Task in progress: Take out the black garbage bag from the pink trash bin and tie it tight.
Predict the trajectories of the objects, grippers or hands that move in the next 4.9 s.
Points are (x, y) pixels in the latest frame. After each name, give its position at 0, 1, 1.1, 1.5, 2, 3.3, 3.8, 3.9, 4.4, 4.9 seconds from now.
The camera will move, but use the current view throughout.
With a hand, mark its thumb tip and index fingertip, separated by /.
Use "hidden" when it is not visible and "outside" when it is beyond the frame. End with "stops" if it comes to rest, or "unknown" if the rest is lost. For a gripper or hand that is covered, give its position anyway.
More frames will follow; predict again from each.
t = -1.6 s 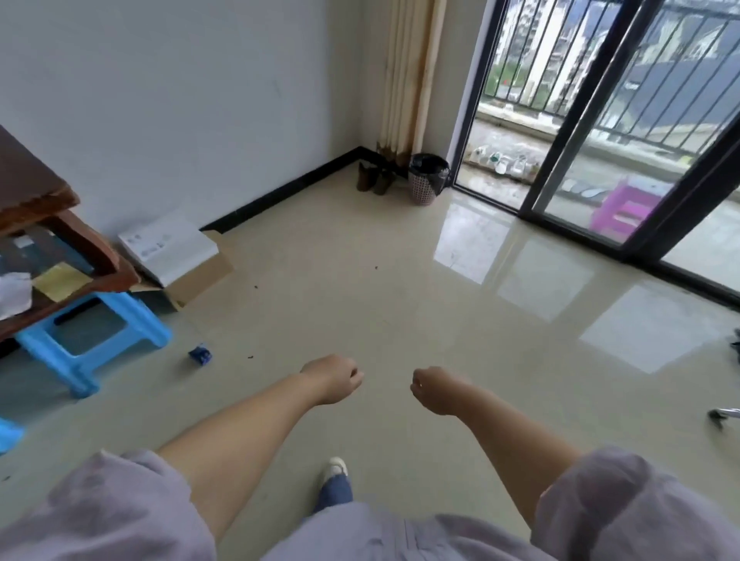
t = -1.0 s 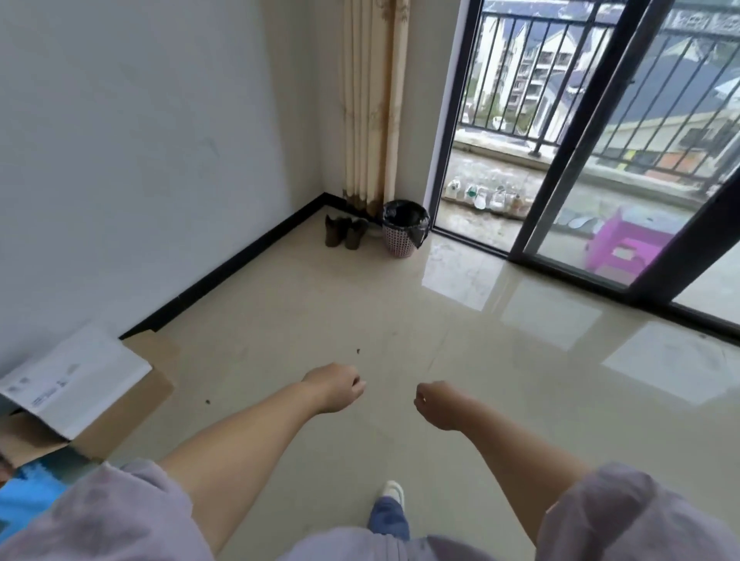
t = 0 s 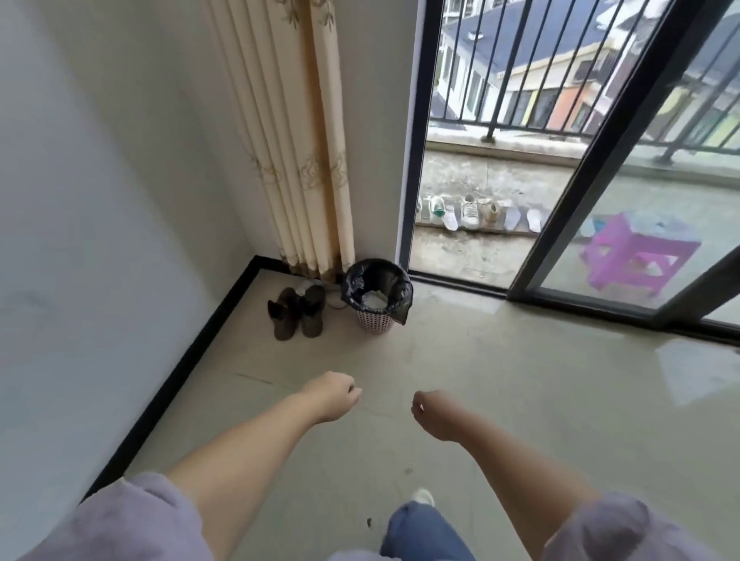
left hand: (359, 385)/(347, 396) (353, 298)/(348, 307) (350, 294)/(351, 303) (350, 287)/(349, 297) (349, 284)/(348, 287) (361, 278)/(363, 287) (360, 274)/(364, 275) (373, 279)/(378, 282) (375, 269)/(369, 277) (361, 284)/(367, 278)
right hand: (419, 402)/(424, 407) (395, 309)/(392, 318) (399, 305)/(392, 316) (401, 301)/(396, 304) (404, 294)/(400, 297) (386, 289)/(376, 289) (394, 287)/(389, 288) (384, 285)/(377, 281) (379, 291)/(376, 292) (399, 296)/(389, 292)

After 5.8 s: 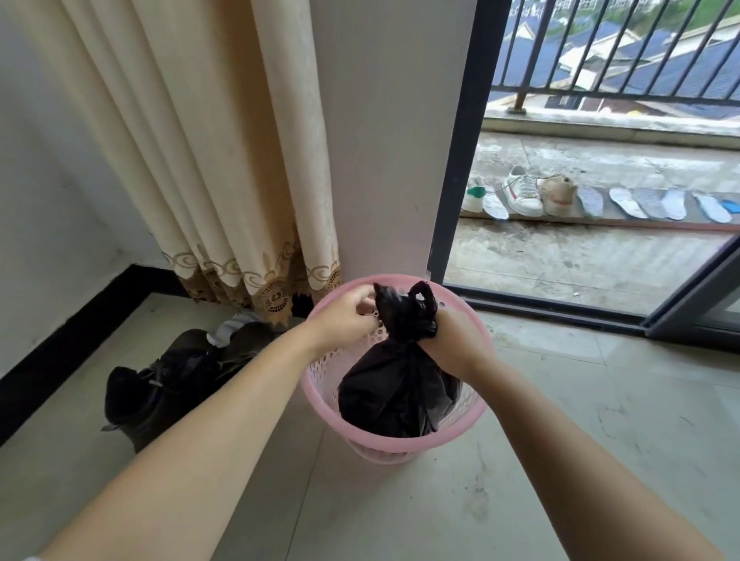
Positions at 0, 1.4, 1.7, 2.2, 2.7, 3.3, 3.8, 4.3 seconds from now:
black garbage bag: (398, 376) (490, 444) (491, 435) (491, 422) (501, 402) (494, 429) (486, 453) (472, 463)
pink perforated trash bin: (395, 376) (354, 330) (347, 325) stops
left hand: (374, 323)/(388, 300) (327, 282)/(312, 256) (536, 371)/(510, 340) (445, 331)/(451, 334) (481, 246)/(492, 240) (523, 390)/(540, 356) (494, 363)/(510, 372) (452, 386)/(440, 394)
right hand: (426, 333)/(420, 334) (502, 389)/(501, 384) (492, 392)/(490, 359) (568, 326)/(558, 329) (638, 274)/(622, 279) (534, 298)/(487, 319) (518, 382)/(508, 357) (531, 349)/(513, 362)

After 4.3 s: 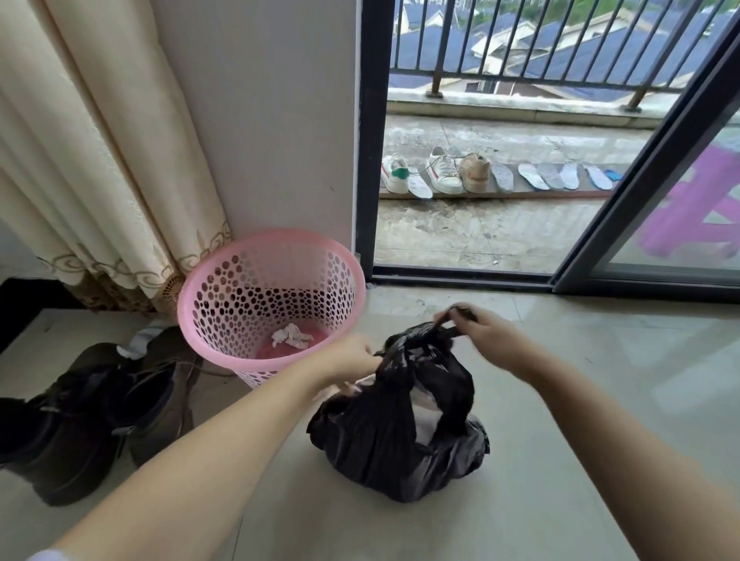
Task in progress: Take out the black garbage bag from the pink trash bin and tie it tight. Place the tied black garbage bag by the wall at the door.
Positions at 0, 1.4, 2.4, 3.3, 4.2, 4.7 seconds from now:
black garbage bag: (401, 426) (391, 441) (476, 411) hidden hidden hidden
left hand: (379, 358)/(367, 366) (391, 362)/(430, 346) (464, 292)/(440, 308) unknown
right hand: (446, 311)/(431, 326) (391, 373)/(414, 376) (487, 310)/(501, 323) unknown

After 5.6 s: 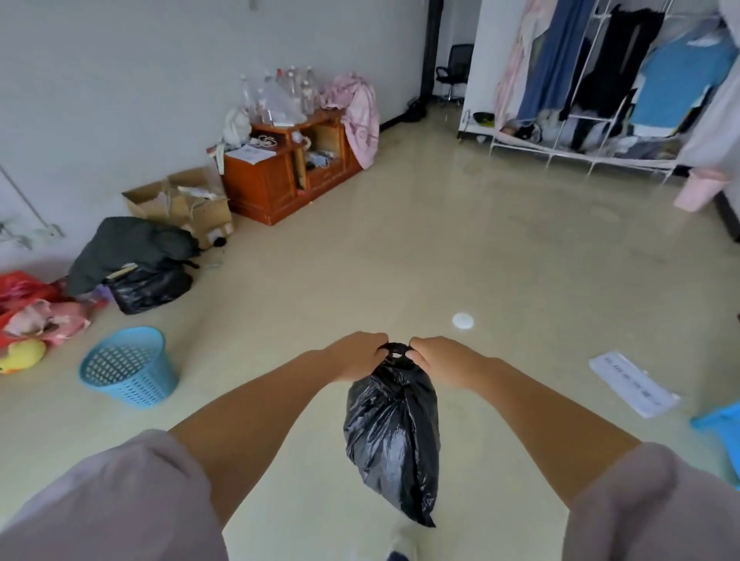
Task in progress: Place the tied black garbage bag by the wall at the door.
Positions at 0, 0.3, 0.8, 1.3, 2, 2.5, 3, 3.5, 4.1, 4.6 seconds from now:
black garbage bag: (394, 434) (421, 326) (440, 229) (464, 184) (455, 139) (454, 118) (444, 101) (436, 92) (439, 81) (430, 75)
left hand: (386, 347)/(378, 358) (413, 272)/(407, 282) (440, 196)/(435, 202) (463, 157)/(458, 161) (455, 120)/(452, 123) (451, 102)/(449, 105) (442, 87)/(440, 89) (436, 82)/(433, 84) (437, 72)/(435, 74) (431, 66)/(429, 69)
right hand: (407, 351)/(422, 364) (430, 274)/(443, 281) (453, 196)/(461, 201) (473, 157)/(479, 161) (463, 122)/(466, 124) (458, 104)/(461, 106) (447, 87)/(450, 89) (441, 81)/(443, 83) (441, 72)/(442, 74) (434, 67)/(436, 68)

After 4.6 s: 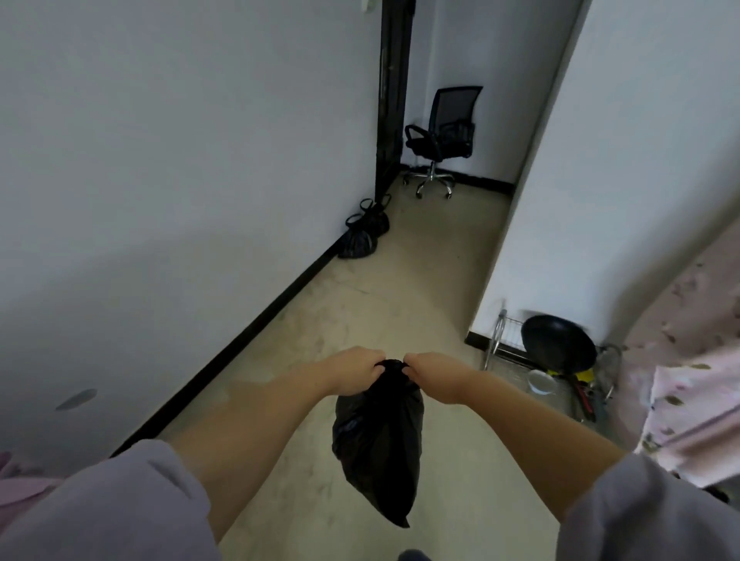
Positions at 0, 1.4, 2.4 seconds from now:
black garbage bag: (378, 440) (361, 190) (340, 234)
left hand: (382, 362)/(372, 372) (356, 174)/(354, 180) (311, 199)/(309, 200)
right hand: (404, 366)/(415, 374) (366, 171)/(371, 175) (336, 221)/(338, 224)

